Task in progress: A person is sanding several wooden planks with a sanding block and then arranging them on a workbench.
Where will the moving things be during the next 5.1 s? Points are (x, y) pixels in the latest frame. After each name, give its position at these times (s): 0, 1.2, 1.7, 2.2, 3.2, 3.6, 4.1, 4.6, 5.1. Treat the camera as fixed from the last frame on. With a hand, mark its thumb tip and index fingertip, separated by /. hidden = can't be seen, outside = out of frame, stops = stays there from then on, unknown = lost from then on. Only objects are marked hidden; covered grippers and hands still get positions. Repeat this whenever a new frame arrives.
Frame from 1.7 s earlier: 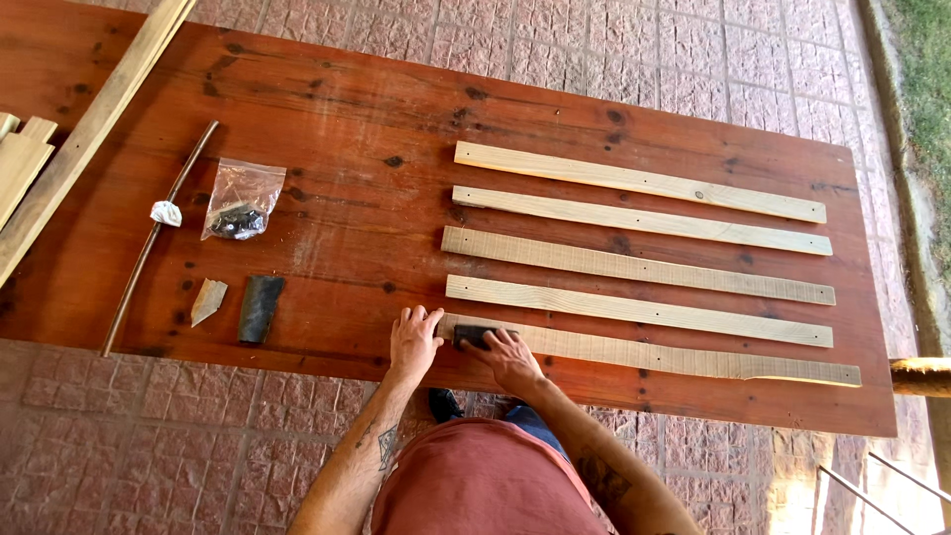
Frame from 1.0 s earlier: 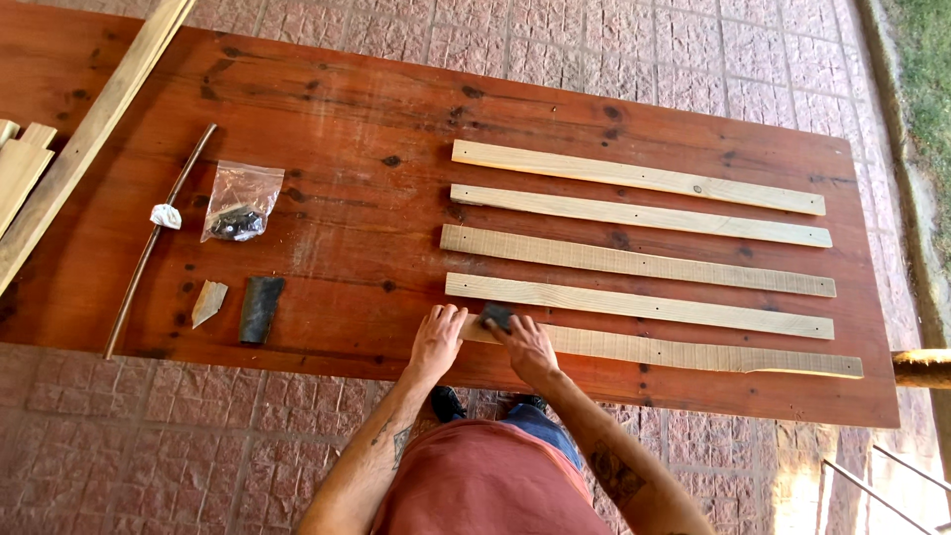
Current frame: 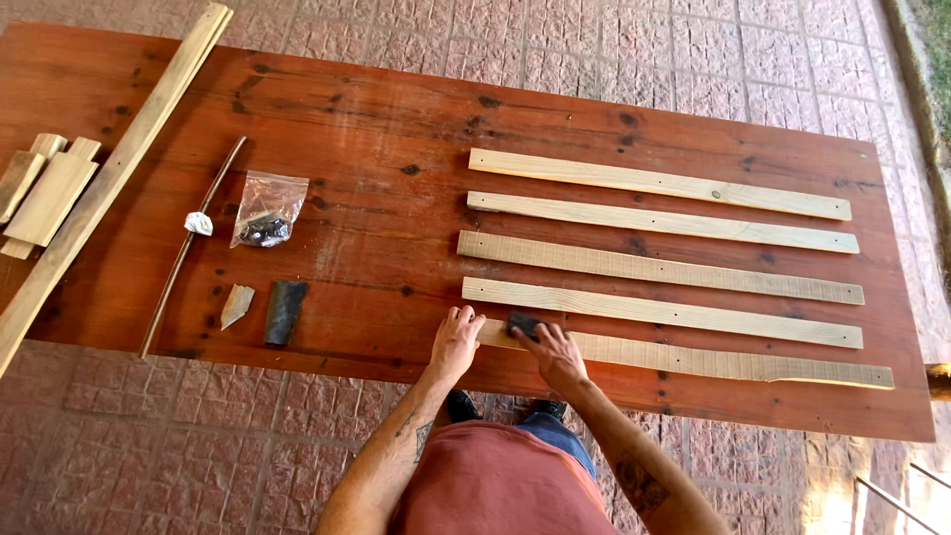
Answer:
black sanding block: (525, 325) (519, 334) (552, 325) (565, 330) (581, 335) (578, 338) (573, 336) (589, 337) (603, 342)
left hand: (475, 345)/(481, 322) (474, 344)/(481, 322) (502, 354)/(510, 323) (502, 350)/(510, 329) (507, 349)/(511, 326) (507, 351)/(511, 328) (511, 350)/(516, 328) (543, 357)/(552, 333) (554, 359)/(555, 333)
right hand: (548, 353)/(516, 332) (536, 355)/(508, 342) (562, 351)/(542, 328) (573, 360)/(552, 333) (586, 373)/(569, 337) (583, 372)/(567, 339) (584, 367)/(565, 340) (601, 368)/(578, 342) (616, 369)/(592, 346)

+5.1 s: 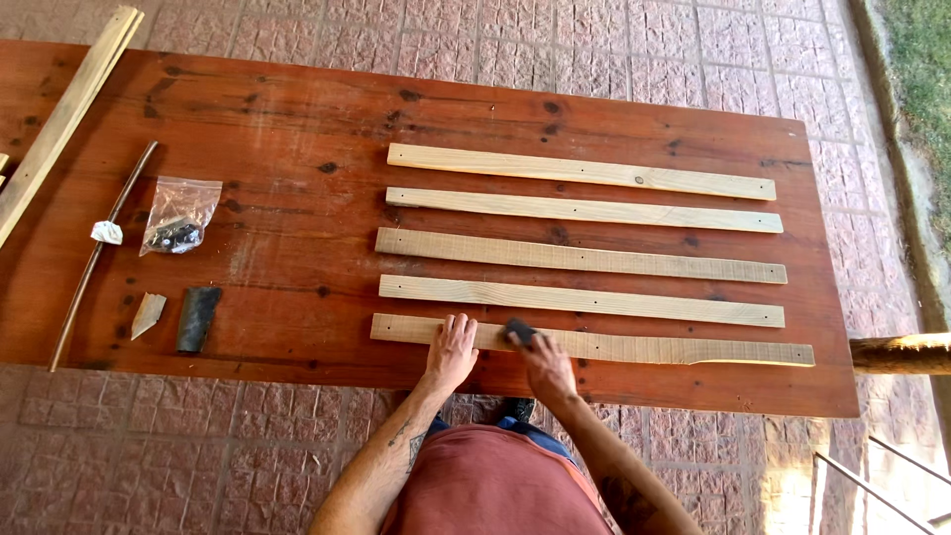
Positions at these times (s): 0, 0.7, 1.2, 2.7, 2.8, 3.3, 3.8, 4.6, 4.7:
black sanding block: (520, 333) (544, 347) (582, 337) (597, 340) (620, 334) (642, 342) (642, 354) (675, 356) (674, 361)
left hand: (473, 353)/(473, 326) (506, 356)/(509, 331) (534, 358)/(538, 336) (556, 364)/(564, 333) (568, 366)/(576, 333) (596, 367)/(597, 341) (597, 366)/(599, 347) (625, 369)/(628, 344) (626, 368)/(629, 343)
right hand: (533, 360)/(509, 338) (561, 368)/(537, 356) (588, 366)/(570, 342) (610, 359)/(585, 342) (627, 358)/(609, 335) (653, 365)/(631, 344) (659, 375)/(632, 362) (686, 376)/(663, 364) (690, 380)/(665, 368)

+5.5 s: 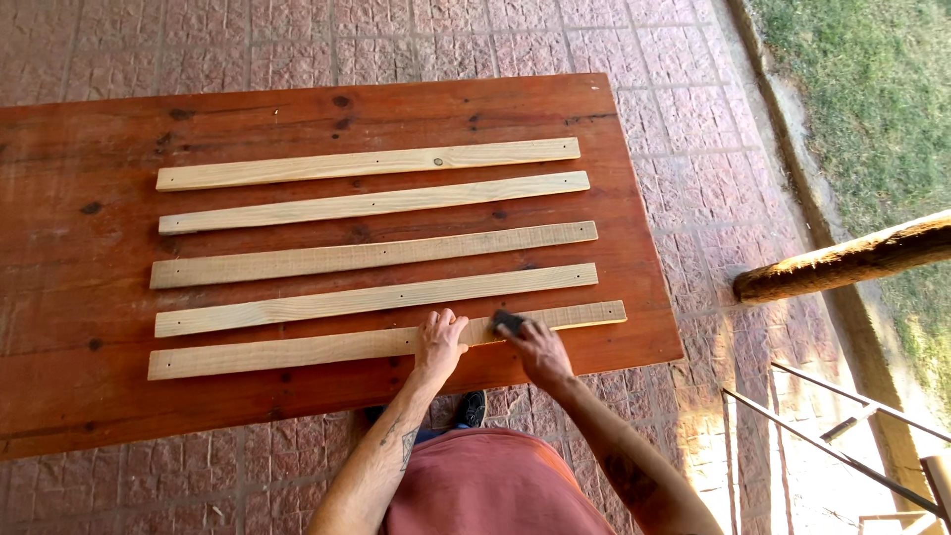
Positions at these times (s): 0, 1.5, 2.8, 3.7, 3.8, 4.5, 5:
black sanding block: (510, 322) (598, 308) (657, 317) stops
rough plank with a tapered edge: (403, 342) (404, 340) (405, 338) (404, 339) (403, 340) (383, 289) (385, 292)
left hand: (465, 350)/(464, 326) (466, 349)/(466, 323) (466, 347)/(468, 321) (321, 358)/(321, 325) (285, 365)/(290, 331) (238, 326)/(245, 297) (248, 325)/(265, 292)
right hand: (520, 347)/(497, 329) (605, 335)/(587, 309) (655, 348)/(650, 314) (505, 345)/(491, 310) (497, 343)/(477, 309) (469, 295)/(452, 265) (464, 300)/(445, 269)

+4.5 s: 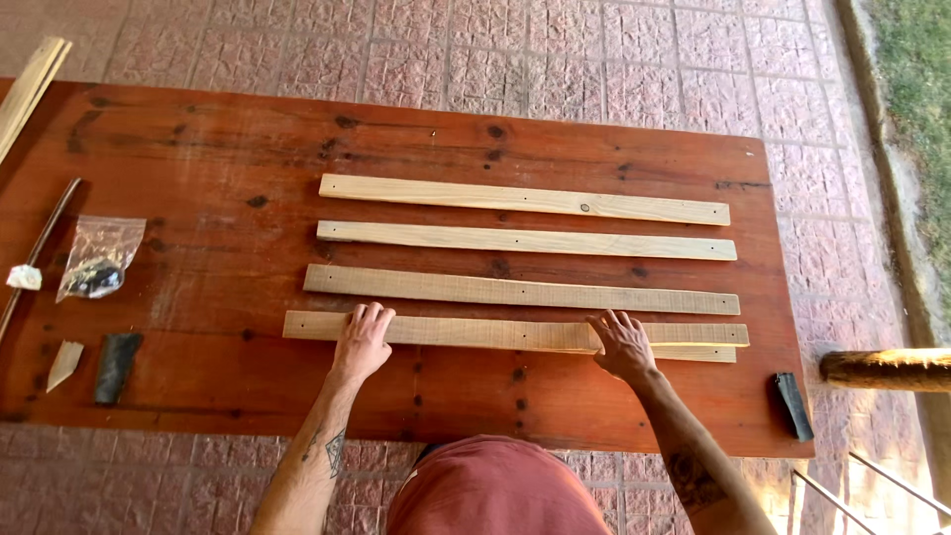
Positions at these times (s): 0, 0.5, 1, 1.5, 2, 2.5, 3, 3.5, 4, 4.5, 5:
rough plank with a tapered edge: (520, 334) (518, 335) (517, 294) (518, 290) (517, 287) (537, 237) (535, 240) (537, 194) (531, 196) (532, 212) (519, 340)
pale grained wooden plank: (523, 343) (518, 345) (519, 305) (517, 301) (516, 299) hidden hidden hidden hidden hidden hidden
left hand: (378, 345)/(390, 318) (384, 345)/(405, 316) (386, 303)/(401, 272) (390, 300)/(405, 274) (390, 298)/(404, 273) (413, 250)/(425, 226) (415, 253)/(429, 226) (416, 207)/(426, 179) (415, 208)/(428, 180) (411, 218)/(427, 191) (377, 359)/(397, 328)
right hand: (601, 354)/(589, 320) (593, 357)/(579, 322) (590, 323)/(580, 287) (586, 314)/(576, 281) (587, 312)/(574, 278) (601, 258)/(593, 230) (599, 262)/(588, 238) (597, 218)/(592, 189) (593, 222)/(585, 192) (592, 239)/(589, 208) (589, 361)/(581, 324)

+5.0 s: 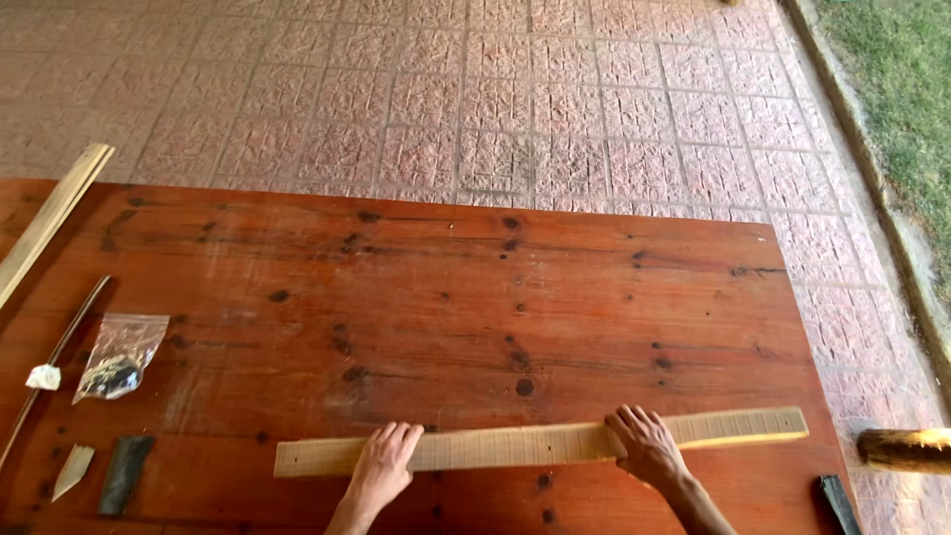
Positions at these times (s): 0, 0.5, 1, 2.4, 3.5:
rough plank with a tapered edge: (545, 444) (522, 500) (401, 444) (215, 321) (193, 340)
left hand: (396, 464)/(418, 430) outside outside (205, 461)/(168, 437) (312, 524)/(330, 512)
right hand: (618, 463)/(609, 423) (601, 489)/(574, 451) (463, 382)/(422, 371) (239, 266)/(214, 273) (399, 513)/(392, 503)

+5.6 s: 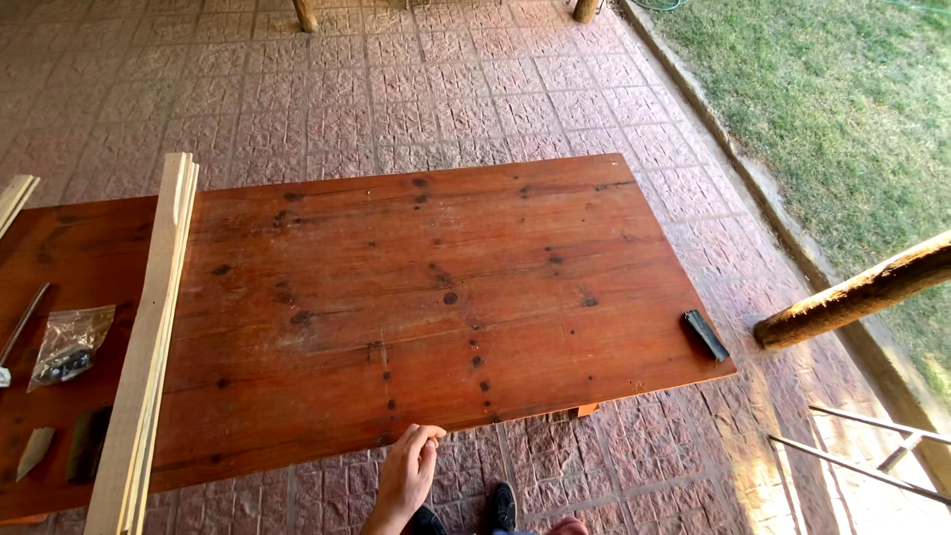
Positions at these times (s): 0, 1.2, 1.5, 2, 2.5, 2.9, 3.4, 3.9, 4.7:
left hand: (432, 442)/(442, 438) (437, 439)/(448, 434) (427, 410)/(432, 394) (354, 306)/(382, 275) (413, 297)/(418, 276) (450, 310)/(432, 276) (456, 407)/(453, 413) (430, 495)/(428, 515) (156, 444)/(154, 438)
right hand: (595, 429)/(602, 434) outside (556, 408)/(551, 415) (574, 277)/(538, 257) (516, 279)/(499, 266) (469, 298)/(490, 263) (497, 393)/(502, 395) (522, 479)/(553, 489) (219, 322)/(234, 324)

